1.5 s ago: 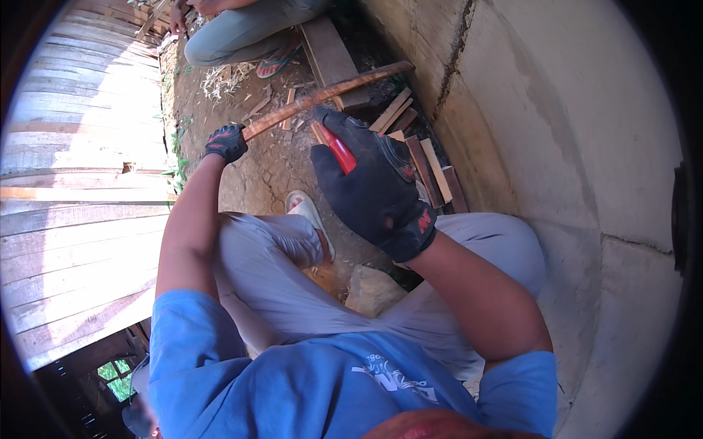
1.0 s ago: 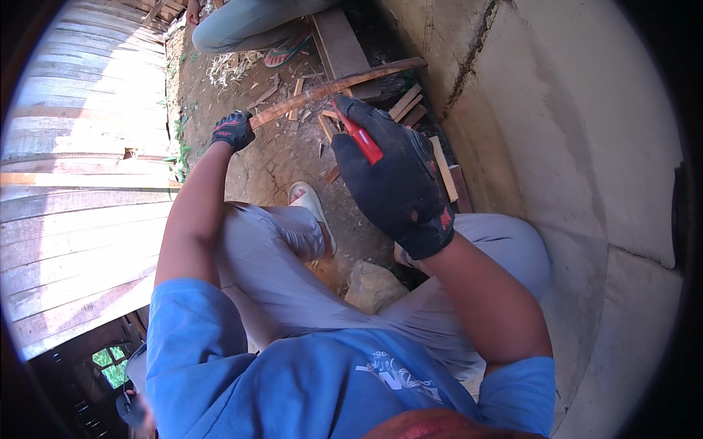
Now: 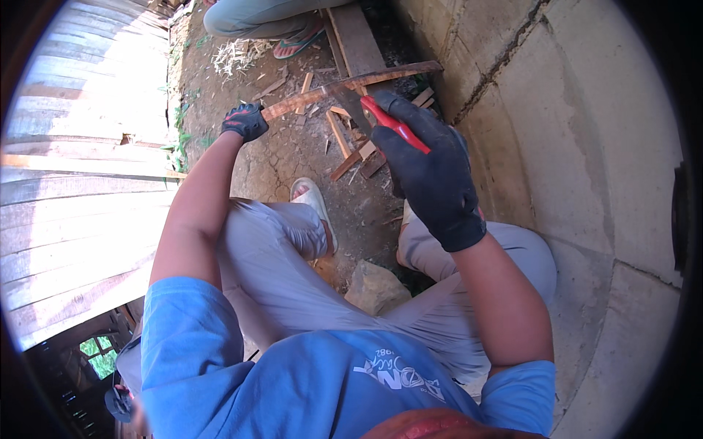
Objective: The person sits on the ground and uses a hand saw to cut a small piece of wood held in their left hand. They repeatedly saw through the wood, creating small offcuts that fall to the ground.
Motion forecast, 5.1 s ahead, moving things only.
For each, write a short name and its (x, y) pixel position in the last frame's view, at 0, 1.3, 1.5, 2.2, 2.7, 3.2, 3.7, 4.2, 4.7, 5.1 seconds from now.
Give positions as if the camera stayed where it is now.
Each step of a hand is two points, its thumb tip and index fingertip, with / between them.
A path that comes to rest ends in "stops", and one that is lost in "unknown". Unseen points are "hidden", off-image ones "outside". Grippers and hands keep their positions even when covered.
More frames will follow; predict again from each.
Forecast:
hand saw with red handle: (360, 114) (350, 112) (338, 111) (365, 142) (320, 84) (358, 136) (337, 112) (318, 92) (380, 166) (311, 96)
long wooden stick: (332, 90) (329, 98) (326, 99) (323, 98) (324, 99) (319, 102) stops
left hand: (263, 121)/(259, 115) (274, 126)/(267, 122) (275, 126)/(269, 123) (278, 123)/(272, 120) (281, 122)/(274, 118) (277, 126)/(271, 122) (280, 124)/(274, 120) stops
right hand: (380, 139)/(380, 118) (384, 150)/(389, 109) (375, 141)/(380, 103) (419, 195)/(423, 158) (332, 94)/(340, 78) (400, 169)/(402, 143) (371, 134)/(375, 112) (343, 98)/(346, 81) (424, 215)/(430, 185) (338, 114)/(342, 94)

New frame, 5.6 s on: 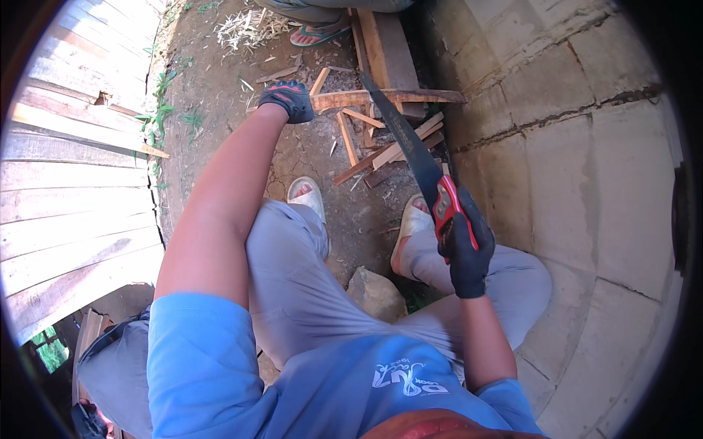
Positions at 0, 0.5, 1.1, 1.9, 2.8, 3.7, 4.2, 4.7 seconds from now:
hand saw with red handle: (425, 168) (380, 87) (381, 107) (384, 94) (383, 88) (410, 147) (470, 119) (470, 118)
long wooden stick: (357, 98) (354, 99) (352, 101) (355, 99) (356, 99) (368, 97) (371, 94) (365, 94)
left hand: (306, 109)/(297, 101) (307, 111)/(298, 101) (304, 114)/(295, 105) (307, 111)/(296, 104) (300, 107)/(288, 100) (297, 113)/(287, 112) (295, 106)/(290, 94) (311, 107)/(305, 91)
right hand: (457, 213)/(460, 190) (406, 109)/(407, 96) (408, 133)/(407, 115) (414, 120)/(415, 107) (393, 114)/(398, 102) (431, 183)/(436, 162) (491, 147)/(492, 127) (481, 140)/(477, 122)

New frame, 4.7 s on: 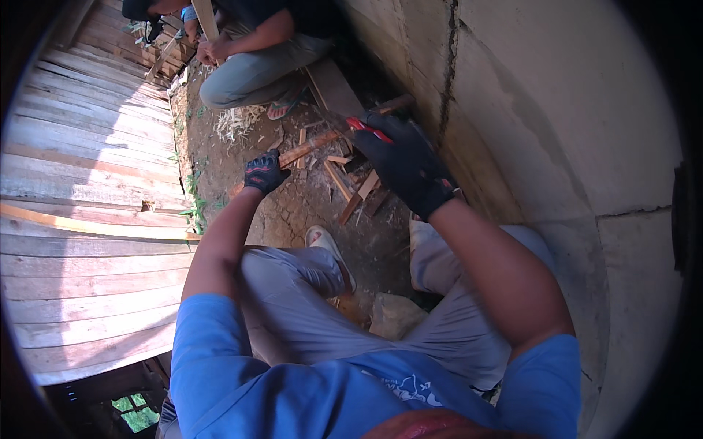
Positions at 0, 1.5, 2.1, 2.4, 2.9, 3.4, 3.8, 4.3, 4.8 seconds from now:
hand saw with red handle: (345, 126) (318, 160) (333, 157) (338, 160) (335, 159) (314, 151) (324, 150) (346, 164) (312, 137)
long wooden stick: (324, 139) (315, 149) stops
left hand: (285, 170)/(276, 159) (291, 174)/(285, 167) (294, 171)/(291, 163) stops
right hand: (363, 138)/(362, 123) (342, 183)/(341, 148) (370, 166)/(370, 143) (377, 169)/(374, 147) (373, 165)/(375, 145) (340, 157)/(341, 140) (355, 155)/(352, 136) (390, 175)/(389, 153) (335, 137)/(336, 125)

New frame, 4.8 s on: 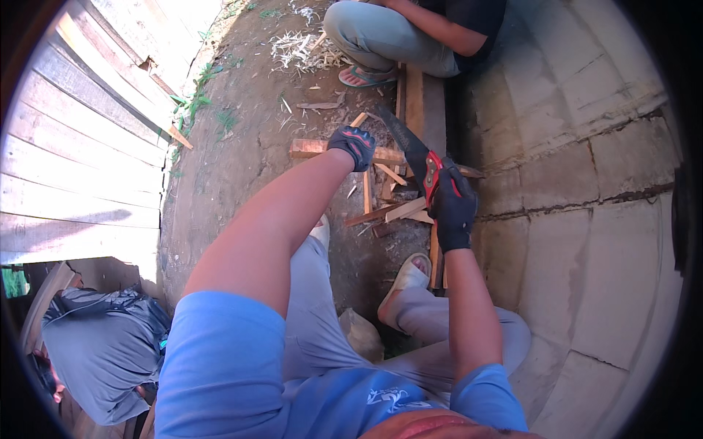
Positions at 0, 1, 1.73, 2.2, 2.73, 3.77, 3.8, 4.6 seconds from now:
hand saw with red handle: (418, 155) (429, 188) (416, 154) (425, 175) (448, 233) (447, 237) stops
left hand: (360, 155)/(359, 150) (359, 155)/(357, 150) (358, 154)/(355, 145) (356, 155)/(352, 141) (356, 159)/(352, 140) (355, 159)/(351, 140) stops
right hand: (442, 177)/(445, 165) (453, 224)/(457, 209) (424, 183)/(432, 170) (438, 209)/(443, 194) (458, 272)/(464, 255) (464, 278)/(468, 263) (464, 277)/(467, 263) (457, 275)/(459, 264)

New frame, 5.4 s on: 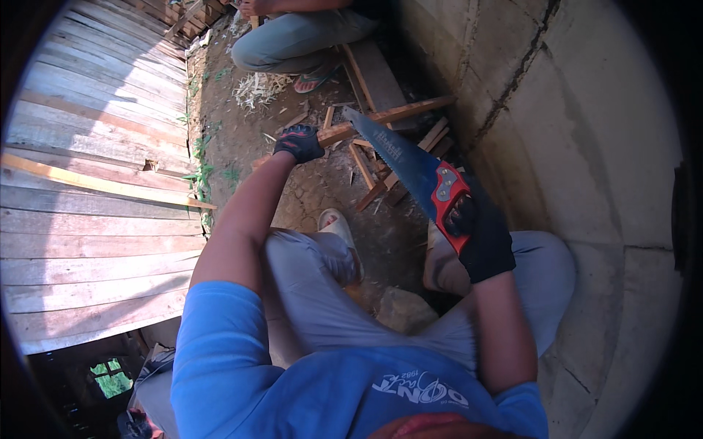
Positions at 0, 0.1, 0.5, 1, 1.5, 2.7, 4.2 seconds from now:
hand saw with red handle: (421, 171) (419, 170) (411, 174) (438, 185) (404, 163) (407, 170) (361, 118)
right hand: (472, 183)/(458, 173) (474, 181)/(459, 171) (452, 207)/(451, 188) (500, 212)/(494, 188) (446, 193)/(446, 168) (448, 196)/(448, 171) (390, 129)/(390, 117)

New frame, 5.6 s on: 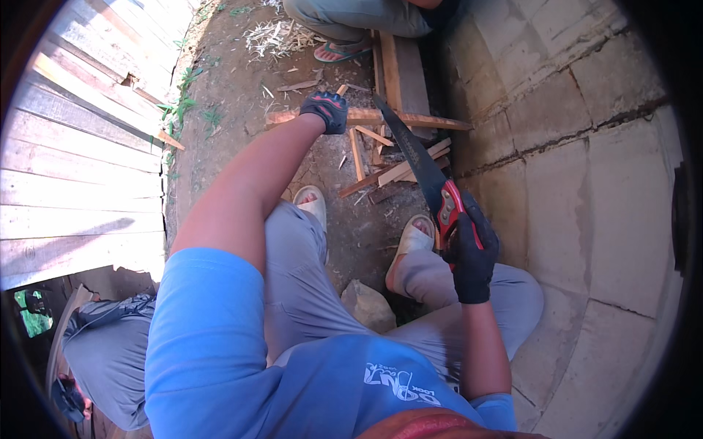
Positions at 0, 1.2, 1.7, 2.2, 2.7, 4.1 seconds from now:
hand saw with red handle: (431, 179) (426, 178) (403, 132) (394, 114) (406, 147) (445, 157)
right hand: (466, 216)/(466, 198) (450, 217)/(453, 200) (433, 157)/(433, 146) (415, 141)/(419, 132) (431, 187)/(438, 172) (468, 180)/(464, 163)

